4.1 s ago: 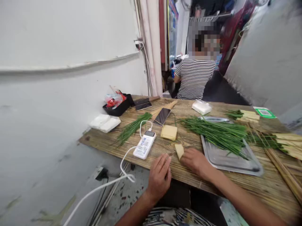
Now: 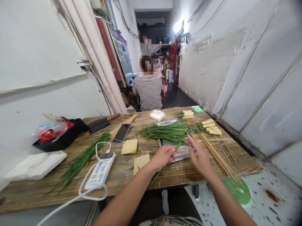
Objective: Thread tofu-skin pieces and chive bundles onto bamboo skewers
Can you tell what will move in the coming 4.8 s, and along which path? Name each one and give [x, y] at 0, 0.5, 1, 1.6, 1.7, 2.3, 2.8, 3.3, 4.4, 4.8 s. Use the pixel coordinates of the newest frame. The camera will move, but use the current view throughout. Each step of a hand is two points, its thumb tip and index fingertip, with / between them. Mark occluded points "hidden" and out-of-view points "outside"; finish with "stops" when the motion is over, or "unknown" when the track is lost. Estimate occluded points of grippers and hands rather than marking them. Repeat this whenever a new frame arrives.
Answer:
small bundle of green chives: [166, 160] [165, 164] [162, 166] [158, 174] [157, 173] [159, 170] [159, 170] [158, 172] [163, 171] [161, 172]
left hand: [179, 148]/[179, 154] [179, 151]/[176, 158] [174, 155]/[175, 161] [171, 160]/[170, 166] [168, 157]/[168, 163] [159, 150]/[160, 153] [159, 152]/[160, 156] [164, 153]/[164, 161] [170, 162]/[167, 168] [170, 166]/[163, 174]
right hand: [189, 148]/[185, 136] [177, 149]/[176, 152] [185, 145]/[182, 147] [172, 143]/[173, 147] [172, 141]/[172, 146] [162, 159]/[162, 165] [160, 159]/[157, 162] [161, 155]/[162, 150] [168, 161]/[167, 156] [167, 167]/[170, 169]

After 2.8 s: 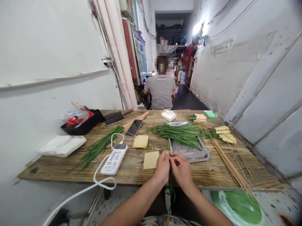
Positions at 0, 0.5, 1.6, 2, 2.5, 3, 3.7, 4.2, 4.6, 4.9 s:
small bundle of green chives: [170, 168] [169, 170] [174, 170] [171, 170] [169, 162] [174, 158] [179, 150] [175, 147] [174, 152] [175, 153]
left hand: [171, 150]/[171, 155] [177, 152]/[175, 161] [182, 162]/[178, 168] [183, 166]/[174, 173] [176, 159]/[173, 165] [175, 157]/[174, 163] [175, 146]/[176, 152] [174, 148]/[177, 147] [173, 152]/[178, 153] [174, 154]/[173, 162]
right hand: [172, 158]/[168, 161] [174, 154]/[174, 150] [180, 161]/[178, 156] [177, 166]/[179, 169] [179, 156]/[183, 158] [177, 158]/[179, 159] [179, 152]/[185, 154] [173, 150]/[177, 152] [175, 153]/[175, 150] [177, 152]/[176, 152]

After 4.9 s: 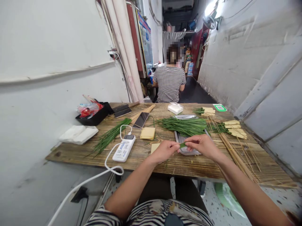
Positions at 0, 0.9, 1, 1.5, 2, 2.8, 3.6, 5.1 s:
small bundle of green chives: [182, 145] [179, 144] [179, 143] [178, 139] [177, 140] [158, 147] [158, 145] [159, 152]
left hand: [181, 146]/[180, 153] [178, 142]/[180, 146] [177, 142]/[179, 148] [176, 139]/[178, 147] [176, 140]/[181, 143] [161, 144]/[159, 151] [158, 147]/[161, 148] [154, 154]/[160, 154]
right hand: [184, 144]/[183, 144] [184, 144]/[185, 149] [184, 144]/[184, 148] [180, 141]/[180, 147] [177, 145]/[172, 144] [159, 149]/[155, 149] [160, 146]/[159, 147] [163, 154]/[161, 157]

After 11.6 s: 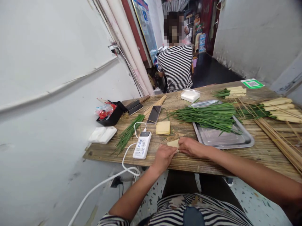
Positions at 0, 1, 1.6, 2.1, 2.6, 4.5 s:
left hand: [177, 151]/[178, 150] [176, 152]/[177, 152] [175, 151]/[176, 150] [173, 152]/[176, 150] [173, 152]/[176, 151] [170, 149]/[173, 148]
right hand: [178, 150]/[184, 154] [180, 152]/[182, 154] [180, 150]/[180, 150] [179, 150]/[182, 152] [179, 149]/[183, 152] [177, 146]/[181, 148]

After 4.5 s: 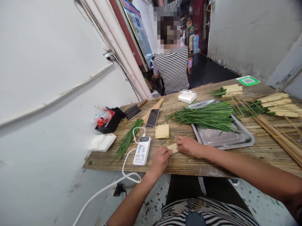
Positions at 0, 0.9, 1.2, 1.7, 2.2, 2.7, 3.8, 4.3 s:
square tofu-skin sheet: [173, 148] [173, 147] [173, 146] [174, 145] [174, 144] [174, 144] [176, 142] [176, 141]
left hand: [170, 153]/[174, 152] [171, 151]/[173, 151] [173, 152]/[175, 148] [173, 149]/[175, 147] [173, 148]/[174, 146] [174, 148]/[176, 146] [173, 145]/[176, 144] [173, 145]/[177, 142]
right hand: [177, 149]/[182, 152] [177, 151]/[179, 152] [175, 149]/[179, 151] [178, 149]/[176, 147] [175, 145]/[177, 146] [176, 147]/[175, 143] unknown

